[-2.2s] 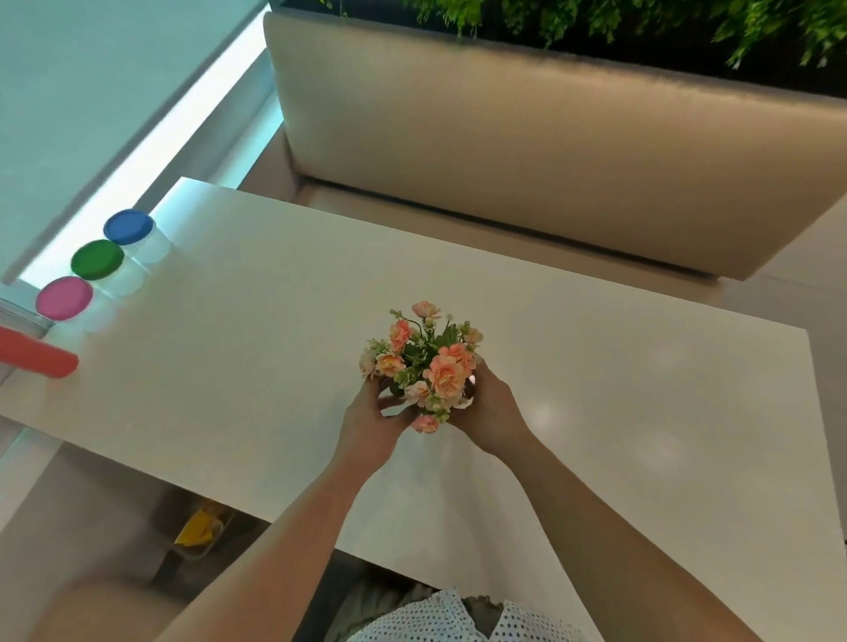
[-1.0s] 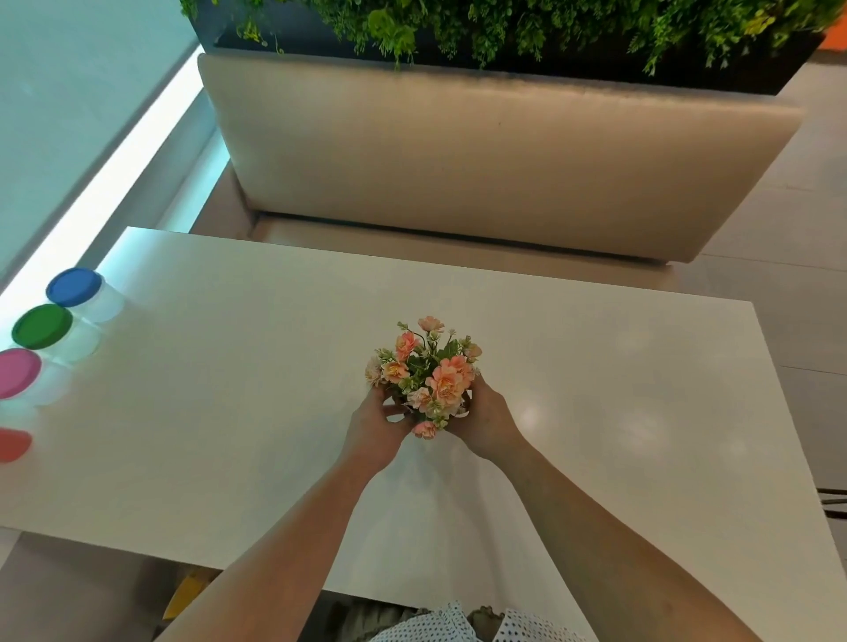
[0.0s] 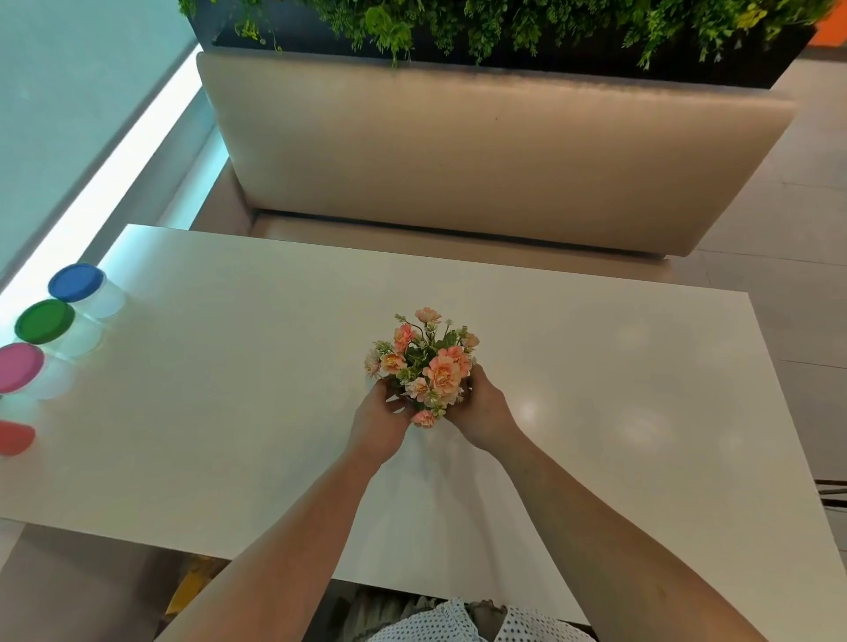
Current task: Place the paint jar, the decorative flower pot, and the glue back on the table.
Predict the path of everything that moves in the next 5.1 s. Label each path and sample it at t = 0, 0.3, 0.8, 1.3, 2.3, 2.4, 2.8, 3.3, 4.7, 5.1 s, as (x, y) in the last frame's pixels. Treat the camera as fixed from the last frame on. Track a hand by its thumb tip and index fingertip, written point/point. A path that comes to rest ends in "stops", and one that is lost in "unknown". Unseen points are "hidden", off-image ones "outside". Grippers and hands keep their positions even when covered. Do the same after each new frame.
left hand: (414, 404)/(405, 381) (415, 405)/(404, 380) (428, 426)/(419, 419) (545, 423)/(537, 410) (828, 436)/(799, 405) (836, 443)/(808, 412) outside outside outside outside
right hand: (427, 404)/(453, 361) (433, 405)/(456, 359) (466, 405)/(490, 364) (592, 420)/(592, 388) outside outside outside outside outside outside

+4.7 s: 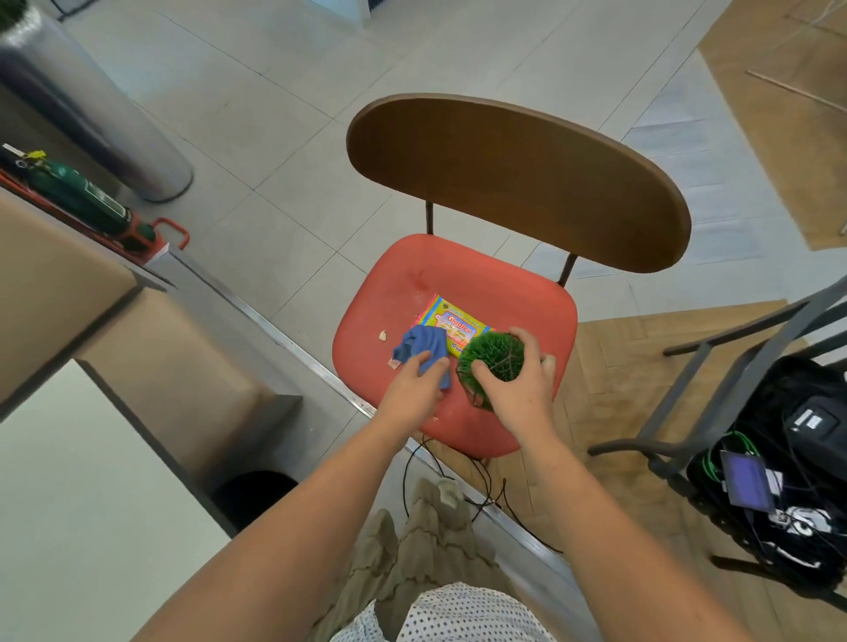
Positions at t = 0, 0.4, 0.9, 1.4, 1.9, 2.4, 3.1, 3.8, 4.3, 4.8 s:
green moss ball in geometric wire frame: (492, 368) (373, 376) (150, 506) outside outside outside outside outside outside outside
left hand: (451, 357)/(433, 353) (335, 360)/(361, 366) (88, 519)/(115, 495) outside outside outside outside outside outside outside
right hand: (476, 365)/(508, 330) (354, 384)/(379, 332) (104, 522)/(123, 459) outside outside outside outside outside outside outside

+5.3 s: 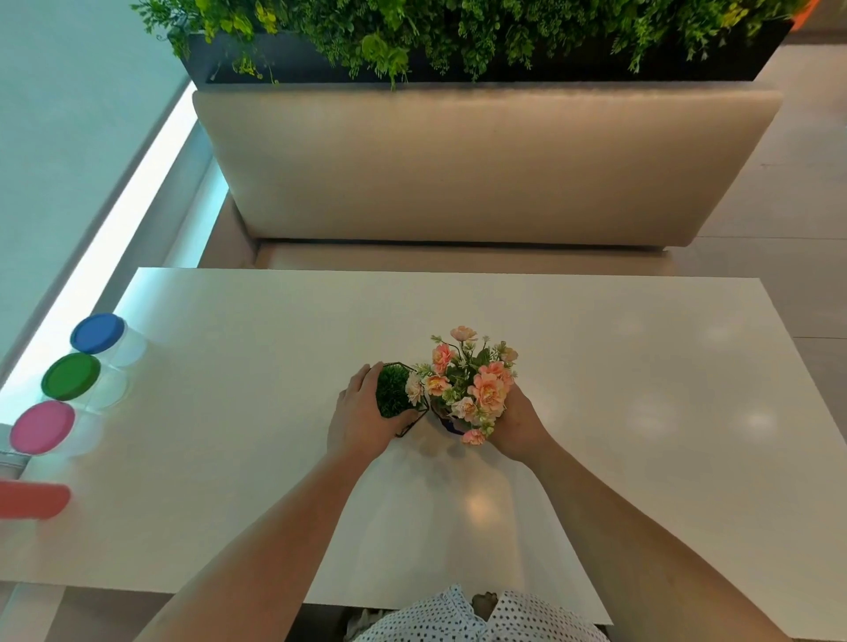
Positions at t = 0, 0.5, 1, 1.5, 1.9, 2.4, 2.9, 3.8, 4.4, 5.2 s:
right hand: (461, 426)/(466, 390) (463, 423)/(466, 384) (464, 425)/(466, 379) (463, 426)/(480, 375) (461, 425)/(480, 369) (469, 427)/(484, 375) (470, 426)/(486, 373) (470, 432)/(484, 377) (466, 423)/(473, 382) (475, 429)/(483, 378)

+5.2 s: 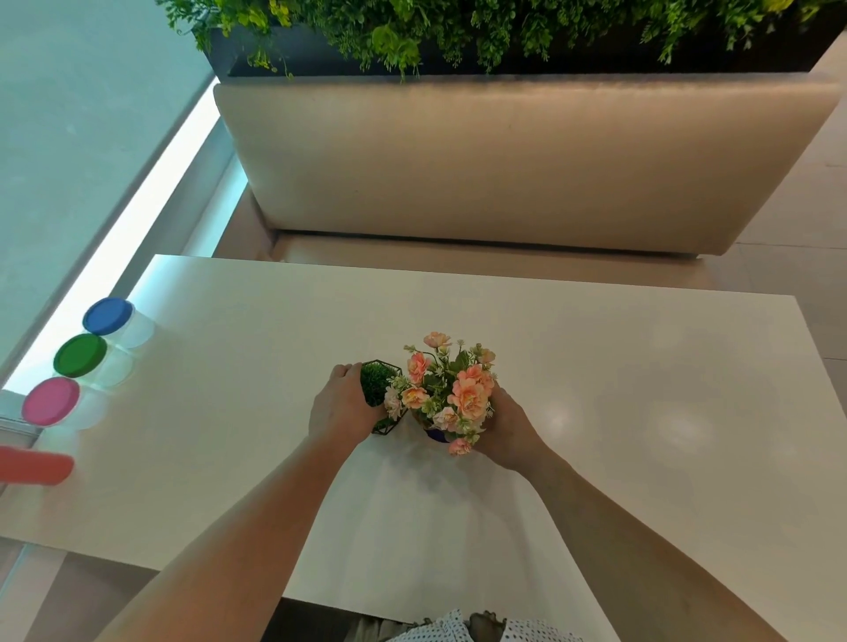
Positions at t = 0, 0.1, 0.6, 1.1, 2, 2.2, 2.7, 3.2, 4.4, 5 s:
left hand: (386, 404)/(360, 365) (386, 406)/(362, 367) (385, 403)/(357, 365) (385, 405)/(359, 368) (384, 405)/(349, 361) (381, 403)/(350, 360) (381, 404)/(352, 361) (383, 403)/(351, 360) (201, 481)/(175, 470) outside
right hand: (452, 439)/(465, 386) (446, 438)/(463, 380) (443, 439)/(461, 377) (448, 437)/(462, 378) (445, 441)/(463, 375) (461, 438)/(479, 369) (467, 430)/(474, 380) (467, 425)/(475, 376) (301, 502)/(300, 494) (73, 403)/(76, 367)

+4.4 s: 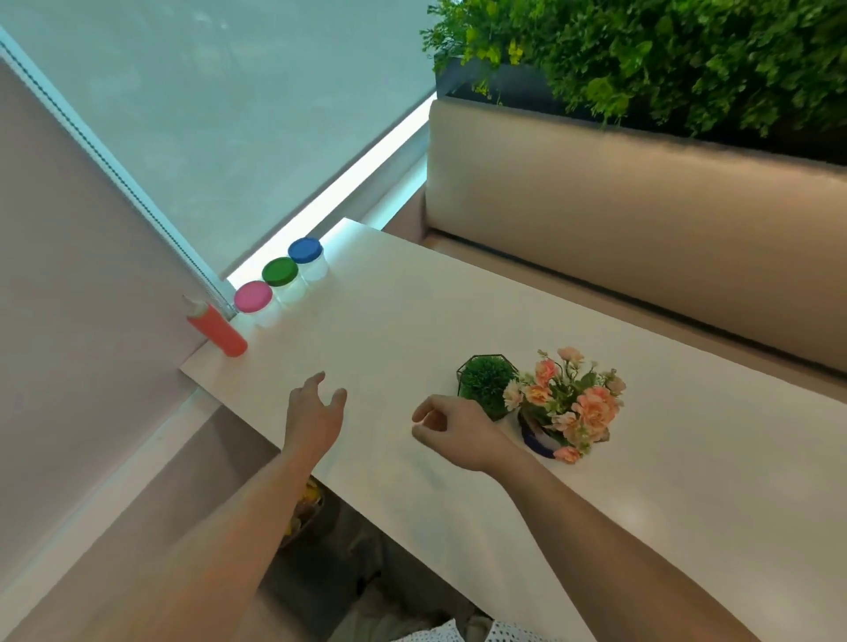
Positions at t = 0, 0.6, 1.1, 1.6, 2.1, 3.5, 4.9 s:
left hand: (340, 387)/(323, 373) (217, 289)/(192, 254) (215, 314)/(193, 300) (228, 311)/(213, 296) (232, 311)/(217, 292) (232, 312)/(214, 292) (248, 351)/(237, 344)
right hand: (416, 429)/(415, 424) (271, 300)/(280, 277) (240, 295)/(251, 267) (252, 296)/(265, 272) (258, 295)/(272, 271) (259, 296)/(271, 273) (274, 290)/(285, 273)

